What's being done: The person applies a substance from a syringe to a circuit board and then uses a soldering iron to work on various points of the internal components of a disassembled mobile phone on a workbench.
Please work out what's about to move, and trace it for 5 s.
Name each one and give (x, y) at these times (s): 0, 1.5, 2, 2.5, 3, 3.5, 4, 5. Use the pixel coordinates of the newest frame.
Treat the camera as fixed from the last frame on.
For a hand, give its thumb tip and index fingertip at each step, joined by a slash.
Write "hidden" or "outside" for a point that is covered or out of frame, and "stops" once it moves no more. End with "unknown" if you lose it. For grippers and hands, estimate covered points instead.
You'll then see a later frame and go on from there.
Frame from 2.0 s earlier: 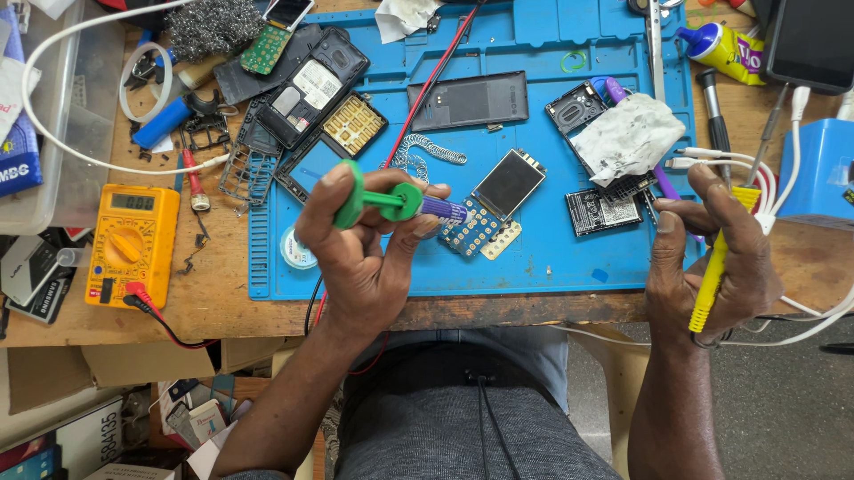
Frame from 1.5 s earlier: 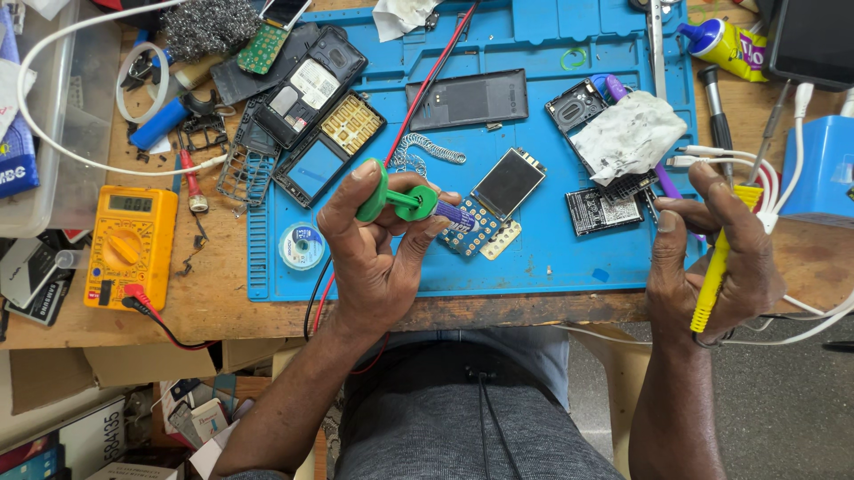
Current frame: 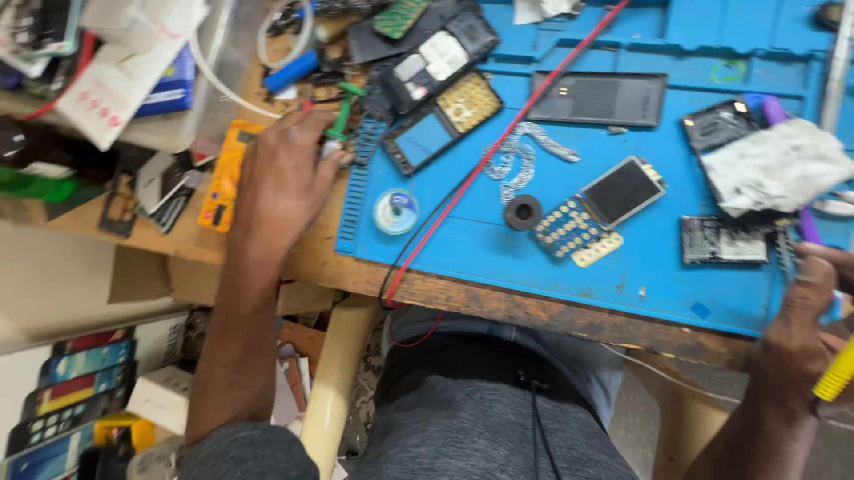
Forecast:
flux syringe with green plunger: (330, 149) (491, 251) (303, 169) (325, 191) stops
yellow soldering iron: (841, 368) outside outside outside (849, 357) (821, 359) (711, 377) (675, 354)
small round blue-and-white desoldering wick spool: (395, 212) (395, 212) (395, 212) (399, 219) (402, 225) (576, 296) (565, 287) (566, 291)
left hand: (340, 150)/(330, 118) (510, 262)/(490, 222) (317, 170)/(300, 130) (446, 258)/(447, 209) (399, 250)/(403, 218) (563, 312)/(596, 293) (551, 299)/(581, 282) (551, 303)/(578, 284)
right hand: (810, 294)/(806, 272) (799, 266)/outside (800, 277)/(804, 263) (806, 280)/(844, 255) (796, 275)/(822, 257) (779, 347)/(816, 316) (674, 349)/(703, 336) (640, 324)/(656, 311)

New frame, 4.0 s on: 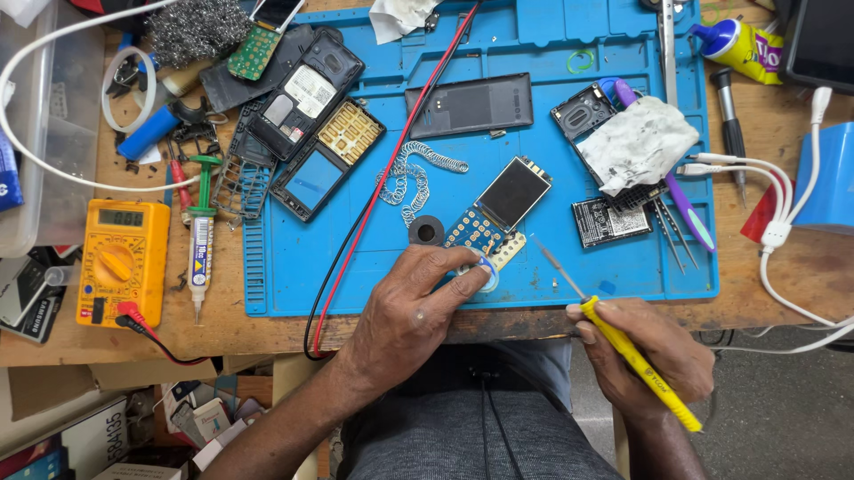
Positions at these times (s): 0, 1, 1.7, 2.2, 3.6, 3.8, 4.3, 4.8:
yellow soldering iron: (617, 336) (586, 319) (572, 326) (578, 328) (568, 323) stops
right hand: (582, 316)/(604, 299) (552, 296)/(562, 282) (545, 305)/(556, 289) (546, 306)/(560, 291) (540, 306)/(551, 291) (539, 307)/(549, 289) (542, 308)/(553, 290) (543, 308)/(557, 291)

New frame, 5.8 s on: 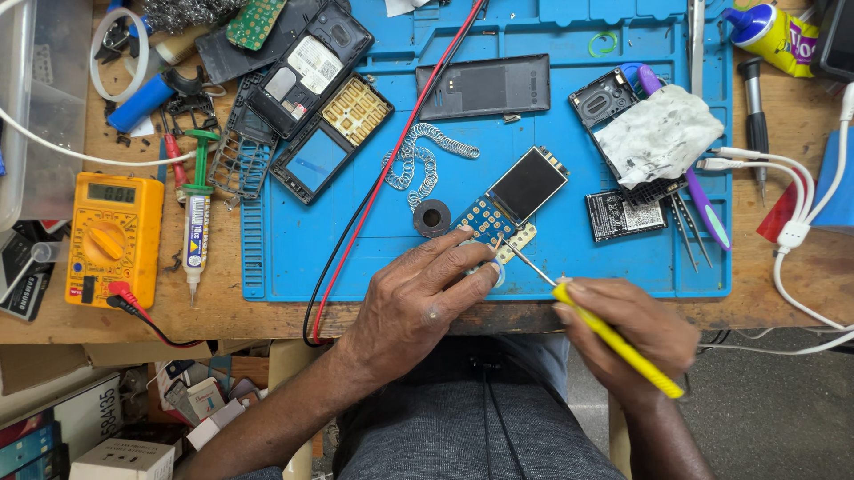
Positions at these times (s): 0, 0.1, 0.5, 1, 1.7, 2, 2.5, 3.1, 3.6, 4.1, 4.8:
yellow soldering iron: (592, 321) (604, 320) (585, 319) (598, 318) (585, 316) (584, 317) (601, 320) (593, 319) (587, 318) (611, 319) (587, 316)
right hand: (561, 300)/(575, 283) (572, 297)/(586, 281) (557, 301)/(571, 281) (571, 296)/(584, 278) (555, 299)/(569, 279) (557, 297)/(570, 279) (568, 299)/(580, 280) (562, 298)/(576, 280) (557, 298)/(572, 278) (582, 296)/(595, 280) (557, 298)/(571, 278)

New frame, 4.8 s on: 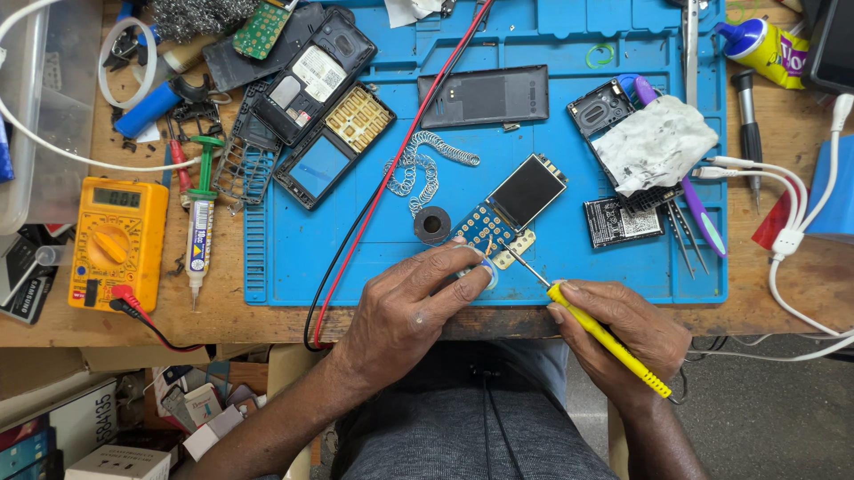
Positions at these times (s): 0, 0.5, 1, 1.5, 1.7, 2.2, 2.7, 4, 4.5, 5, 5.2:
yellow soldering iron: (584, 320) (585, 320) (617, 320) (623, 318) (624, 316) (606, 329) (604, 329) (596, 325) stops
small round blue-and-white desoldering wick spool: (480, 273) (480, 273) (464, 288) (304, 185) stops
left hand: (469, 291)/(487, 272) (469, 292)/(487, 273) (460, 321)/(472, 296) (420, 271)/(460, 242) (450, 278)/(497, 236) (457, 292)/(482, 243) (465, 308)/(491, 247) (458, 305)/(487, 246) (468, 305)/(485, 243) stops
right hand: (556, 302)/(569, 282) (557, 300)/(570, 282) (589, 299)/(604, 284) (596, 296)/(612, 282) (599, 296)/(616, 281) (577, 304)/(589, 289) (577, 303)/(590, 290) (570, 301)/(581, 286) (561, 304)/(573, 288) stops

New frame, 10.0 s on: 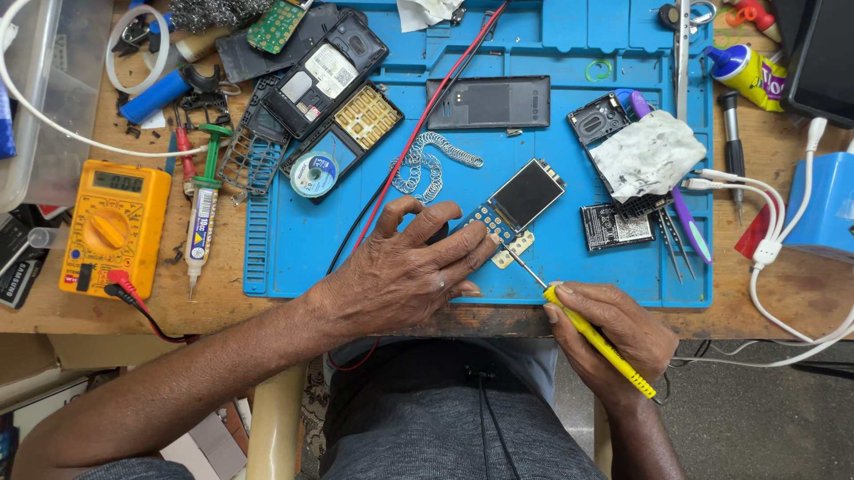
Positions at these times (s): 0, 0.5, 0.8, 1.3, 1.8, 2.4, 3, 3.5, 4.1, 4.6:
right hand: (551, 301)/(565, 286) (553, 300)/(566, 284) (550, 299)/(563, 286) (540, 308)/(549, 295) (549, 302)/(562, 291) (547, 304)/(559, 290) (546, 303)/(559, 290) (547, 304)/(560, 288) (560, 301)/(574, 287) (551, 301)/(561, 286)

